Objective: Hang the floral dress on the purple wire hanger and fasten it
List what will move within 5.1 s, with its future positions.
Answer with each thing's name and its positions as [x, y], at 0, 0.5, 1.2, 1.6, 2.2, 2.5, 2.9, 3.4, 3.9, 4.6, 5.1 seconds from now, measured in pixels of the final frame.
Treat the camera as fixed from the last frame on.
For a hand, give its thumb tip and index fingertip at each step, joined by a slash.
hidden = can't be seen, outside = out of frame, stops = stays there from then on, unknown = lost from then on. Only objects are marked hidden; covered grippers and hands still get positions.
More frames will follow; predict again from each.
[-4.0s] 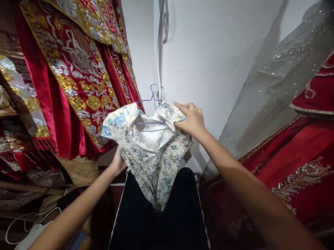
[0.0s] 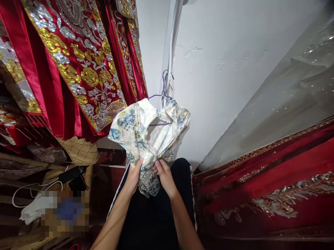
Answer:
white and blue floral dress: [149, 144] [151, 143] [155, 138] [156, 138] [157, 139] [161, 147] [158, 173] [167, 155] [158, 155] [159, 148] [166, 143]
purple wire hanger: [159, 110] [159, 110] [159, 110] [159, 110] [159, 110] [159, 110] [159, 110] [159, 110] [159, 110] [168, 109] [166, 101]
left hand: [142, 156]/[139, 150] [144, 164]/[140, 156] [152, 168]/[150, 172] [154, 119]/[156, 110] [116, 124]/[119, 131] [133, 139]/[139, 140] [168, 151]/[171, 150] [144, 151]/[139, 155] [133, 152]/[133, 154] [136, 108]/[139, 110] [137, 97]/[133, 100]
right hand: [158, 158]/[156, 165] [155, 165]/[156, 175] [163, 106]/[162, 113] [164, 107]/[161, 114] [164, 145]/[162, 151] [163, 150]/[162, 159] [175, 147]/[157, 147] [193, 124]/[199, 121] [179, 120]/[181, 123] [194, 122]/[194, 108] unknown

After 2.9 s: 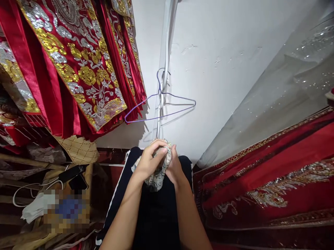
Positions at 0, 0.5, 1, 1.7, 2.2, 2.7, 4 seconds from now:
white and blue floral dress: [157, 170] [165, 152] [156, 153] [157, 146] [165, 141] [160, 138] [154, 142]
purple wire hanger: [160, 106] [160, 106] [160, 106] [166, 107] [164, 99] [161, 100] [176, 101]
left hand: [166, 148]/[169, 147] [143, 150]/[138, 154] [132, 150]/[132, 152] [134, 107]/[137, 109] [135, 96]/[131, 100] [139, 92]/[133, 101] [128, 103]/[138, 111]
right hand: [173, 144]/[155, 145] [190, 122]/[195, 119] [177, 118]/[178, 122] [191, 120]/[191, 106] unknown

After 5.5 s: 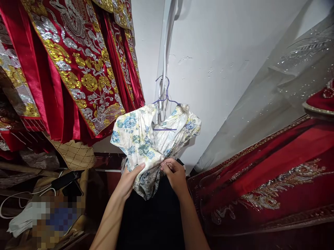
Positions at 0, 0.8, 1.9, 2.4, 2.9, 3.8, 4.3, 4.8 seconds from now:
white and blue floral dress: [154, 146] [163, 145] [158, 142] [161, 144] [154, 143] [159, 159] [161, 178] [158, 150]
left hand: [143, 163]/[138, 152] [155, 173]/[153, 166] [161, 176]/[163, 174] [167, 110]/[164, 116] [157, 99]/[155, 106] [136, 140]/[137, 144] [173, 156]/[178, 152] [138, 157]/[123, 158]
right hand: [162, 163]/[162, 167] [159, 169]/[158, 172] [172, 112]/[171, 114] [169, 117]/[168, 120] [161, 139]/[160, 142] [179, 156]/[177, 159] [169, 145]/[159, 155] [176, 119]/[177, 114]

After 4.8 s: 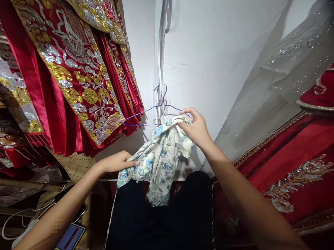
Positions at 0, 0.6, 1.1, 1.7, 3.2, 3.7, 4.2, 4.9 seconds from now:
white and blue floral dress: [161, 156] [157, 155] [161, 160] [161, 161] [163, 155] [170, 153] [171, 149] [135, 193]
purple wire hanger: [159, 115] [169, 116] [174, 118] [174, 119] [156, 115] [163, 115] [165, 110] [141, 134]
left hand: [141, 165]/[126, 167] [135, 141]/[138, 140] [126, 142]/[124, 144] [131, 126]/[131, 127] [143, 107]/[142, 113] [137, 120]/[138, 121] [145, 105]/[147, 98] [155, 117]/[144, 139]
right hand: [176, 124]/[176, 118] [179, 131]/[179, 134] [183, 137]/[178, 136] [186, 140]/[180, 141] unknown

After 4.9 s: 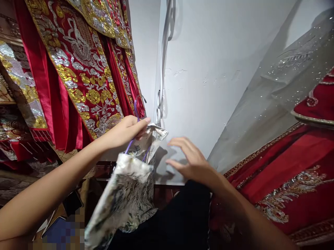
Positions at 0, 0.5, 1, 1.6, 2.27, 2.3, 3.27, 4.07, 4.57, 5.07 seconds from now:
white and blue floral dress: [128, 191] [144, 153] [159, 156] [149, 156] [161, 152] [160, 152] [153, 152] [159, 180] [160, 170] [146, 164]
purple wire hanger: [138, 135] [147, 118] [157, 123] stops
left hand: [153, 120]/[141, 140] [117, 102]/[132, 111] [137, 151]/[141, 149] [142, 171]/[129, 161] [162, 172]/[162, 176] [162, 172]/[161, 175] [133, 120]/[134, 121] [159, 159]/[163, 159] [148, 168]/[145, 170] unknown
right hand: [166, 166]/[163, 146] [170, 122]/[169, 105] [168, 148]/[170, 131] [159, 166]/[157, 166] [165, 150]/[167, 148] [165, 145]/[167, 143] [162, 149]/[161, 149] unknown

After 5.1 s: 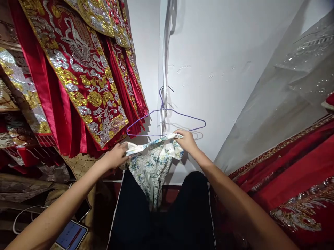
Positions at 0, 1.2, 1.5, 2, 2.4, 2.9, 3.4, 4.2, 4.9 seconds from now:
white and blue floral dress: [152, 165] [157, 165] [165, 161] [173, 155] [164, 151] [172, 148] [148, 199] [167, 157] [158, 156]
purple wire hanger: [165, 122] [173, 125] [168, 120] [166, 118] [160, 114] [155, 107] [142, 140] [169, 117] [167, 121]
right hand: [175, 137]/[172, 136] [175, 144]/[176, 147] [206, 132]/[212, 113] unknown

